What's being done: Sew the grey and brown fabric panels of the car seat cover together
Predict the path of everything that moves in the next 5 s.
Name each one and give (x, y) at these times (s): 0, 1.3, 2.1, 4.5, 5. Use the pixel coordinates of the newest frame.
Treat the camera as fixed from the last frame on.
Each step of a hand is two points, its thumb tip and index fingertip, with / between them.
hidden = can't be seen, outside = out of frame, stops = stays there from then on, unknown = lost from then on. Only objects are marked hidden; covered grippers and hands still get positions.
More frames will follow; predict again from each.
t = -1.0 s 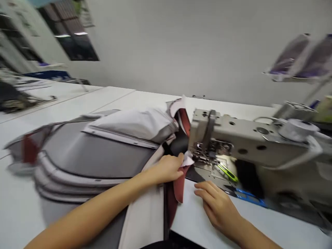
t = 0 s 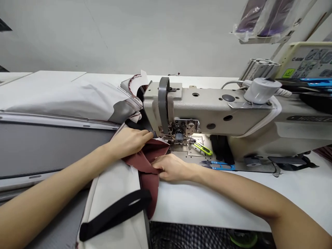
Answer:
grey and brown seat cover with black trim: (83, 156) (85, 159) (86, 159) (24, 180) (24, 167)
left hand: (144, 142)/(148, 142) (164, 157)/(165, 161) (163, 153)/(164, 155) unknown
right hand: (159, 173)/(161, 177) (167, 171)/(165, 175) (170, 165)/(166, 168) (119, 213)/(122, 177) (123, 222)/(118, 195)

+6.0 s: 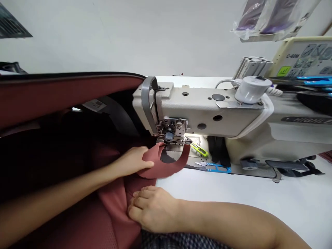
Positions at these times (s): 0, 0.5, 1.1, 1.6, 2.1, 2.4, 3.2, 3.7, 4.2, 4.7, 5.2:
grey and brown seat cover with black trim: (75, 152) (80, 147) (94, 137) (99, 135) (94, 139) (92, 141) (90, 148) (98, 151) (98, 154) (101, 154) (103, 155)
left hand: (150, 156)/(148, 154) (146, 154)/(159, 149) (160, 154)/(163, 156) (162, 150)/(162, 153) unknown
right hand: (133, 215)/(132, 208) (143, 189)/(139, 180) (159, 183)/(153, 177) (160, 175)/(155, 171) (154, 184)/(150, 174) (152, 183)/(150, 180) (154, 176)/(149, 165) (159, 170)/(155, 162) (161, 177)/(154, 168) (162, 171)/(155, 165) (162, 167)/(156, 162)

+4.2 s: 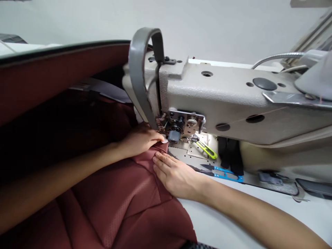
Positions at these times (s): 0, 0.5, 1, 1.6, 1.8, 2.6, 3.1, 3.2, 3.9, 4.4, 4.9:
grey and brown seat cover with black trim: (86, 145) (90, 144) (92, 146) (94, 144) (96, 141) (99, 138) (96, 138) (96, 138) (90, 133) (85, 128) (101, 113)
left hand: (160, 140)/(163, 143) (157, 138)/(161, 139) (161, 143)/(161, 144) (161, 147)/(163, 148) (160, 145)/(162, 146) (156, 140)/(165, 141) (160, 146)/(164, 148) (161, 144)/(164, 147) (159, 141)/(161, 146) (161, 148)/(165, 146) (155, 143)/(162, 145)
right hand: (160, 177)/(153, 166) (160, 171)/(153, 162) (161, 165)/(155, 158) (159, 168)/(157, 166) (161, 165)/(159, 164) (173, 160)/(162, 157) (170, 158)/(163, 155) (170, 158)/(163, 154) (160, 176)/(156, 162) (162, 171)/(157, 160) (151, 179)/(146, 163)

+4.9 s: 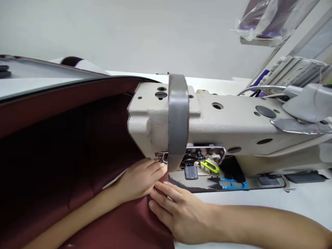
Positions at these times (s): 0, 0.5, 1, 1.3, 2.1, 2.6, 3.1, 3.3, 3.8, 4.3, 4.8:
grey and brown seat cover with black trim: (78, 152) (63, 165) (59, 158) (57, 162) (56, 157) (57, 157) (66, 148) (66, 149) (73, 141) (76, 142) (69, 144)
left hand: (155, 172)/(163, 171) (157, 183)/(165, 183) (158, 171)/(165, 173) (155, 174)/(166, 172) (164, 172)/(167, 172) (156, 179)/(165, 179) (155, 183)/(165, 184) (161, 180)/(166, 180) (160, 175)/(165, 178) (159, 179)/(169, 183) (147, 182)/(165, 180)
right hand: (161, 223)/(150, 203) (155, 223)/(150, 203) (158, 200)/(152, 184) (160, 214)/(152, 195) (161, 198)/(156, 183) outside/(137, 208) outside/(134, 216) outside/(133, 211) (126, 245)/(132, 201) outside/(124, 225) (178, 182)/(167, 181)

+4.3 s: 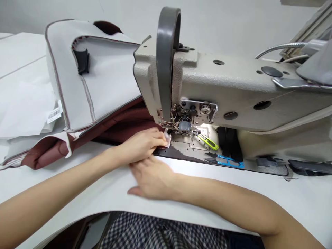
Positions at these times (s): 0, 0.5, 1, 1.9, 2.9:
grey and brown seat cover with black trim: (96, 97) (91, 99) (95, 96) (88, 90) outside
left hand: (159, 143)/(168, 148) (150, 144)/(165, 145) (156, 132)/(167, 133) (153, 111)/(160, 109) (94, 134)/(97, 132)
right hand: (125, 197)/(130, 169) (175, 148)/(166, 146) (176, 146)/(168, 140) (175, 148)/(166, 143) (141, 167)/(126, 158)

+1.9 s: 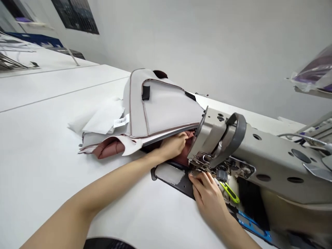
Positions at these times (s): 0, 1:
grey and brown seat cover with black trim: (145, 118) (71, 132)
left hand: (183, 143)/(189, 142) (143, 153)/(140, 150)
right hand: (197, 185)/(189, 177) (167, 196)/(157, 182)

